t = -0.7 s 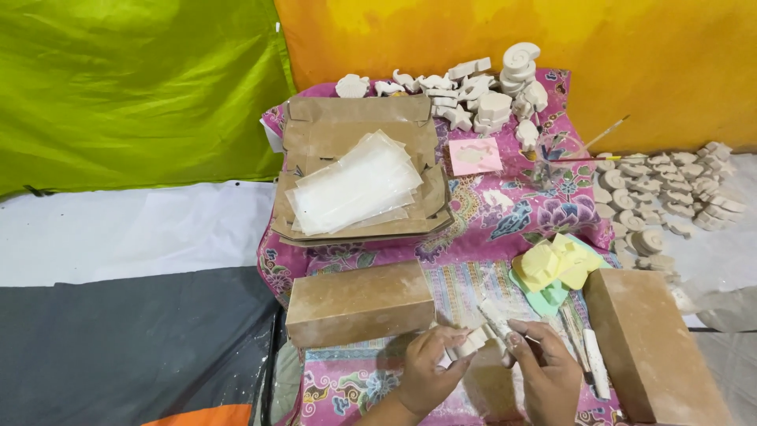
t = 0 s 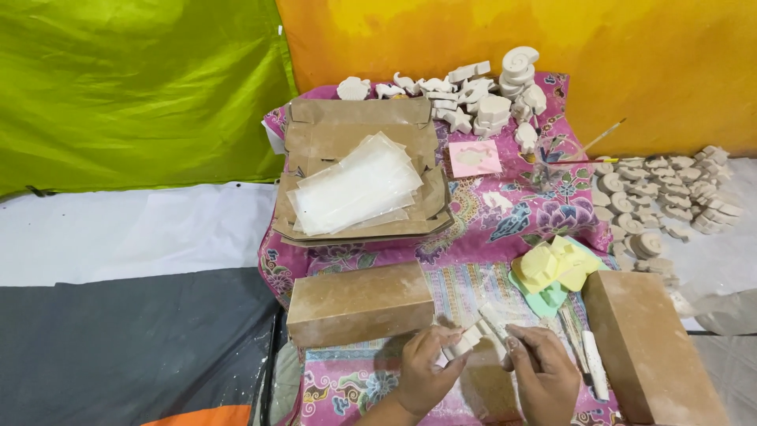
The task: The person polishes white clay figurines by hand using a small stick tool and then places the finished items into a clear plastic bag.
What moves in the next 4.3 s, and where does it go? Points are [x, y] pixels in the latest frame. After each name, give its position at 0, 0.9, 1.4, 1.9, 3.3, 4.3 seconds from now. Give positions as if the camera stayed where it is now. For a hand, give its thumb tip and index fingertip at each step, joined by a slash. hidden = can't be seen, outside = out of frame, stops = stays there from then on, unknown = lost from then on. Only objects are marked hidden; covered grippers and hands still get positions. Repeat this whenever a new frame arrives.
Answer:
white polishing stick: [496, 325] [490, 318] [491, 320] [490, 322] [491, 313] [484, 309]
right hand: [512, 347]/[510, 334] [507, 342]/[505, 325] [504, 343]/[504, 329] [502, 341]/[504, 329] [505, 331]/[503, 320] [499, 330]/[497, 316]

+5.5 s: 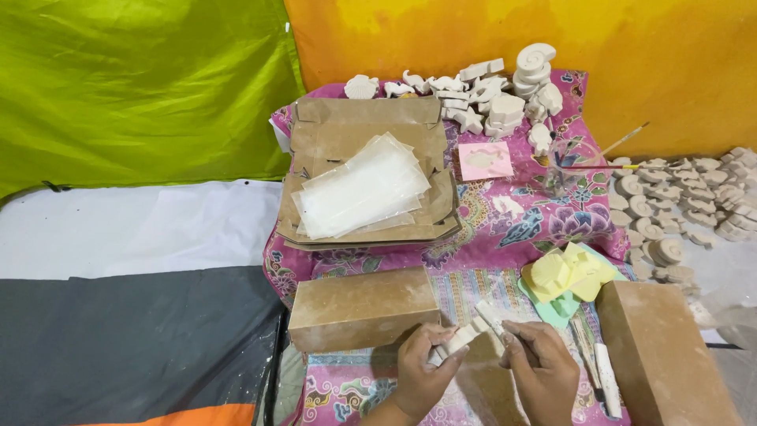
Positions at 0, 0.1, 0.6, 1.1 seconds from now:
left hand: [463, 351]/[449, 339] [462, 350]/[448, 337] [464, 358]/[449, 339] [468, 356]/[468, 337]
right hand: [509, 344]/[507, 331] [511, 348]/[508, 337] [507, 342]/[498, 326] [495, 342]/[486, 327]

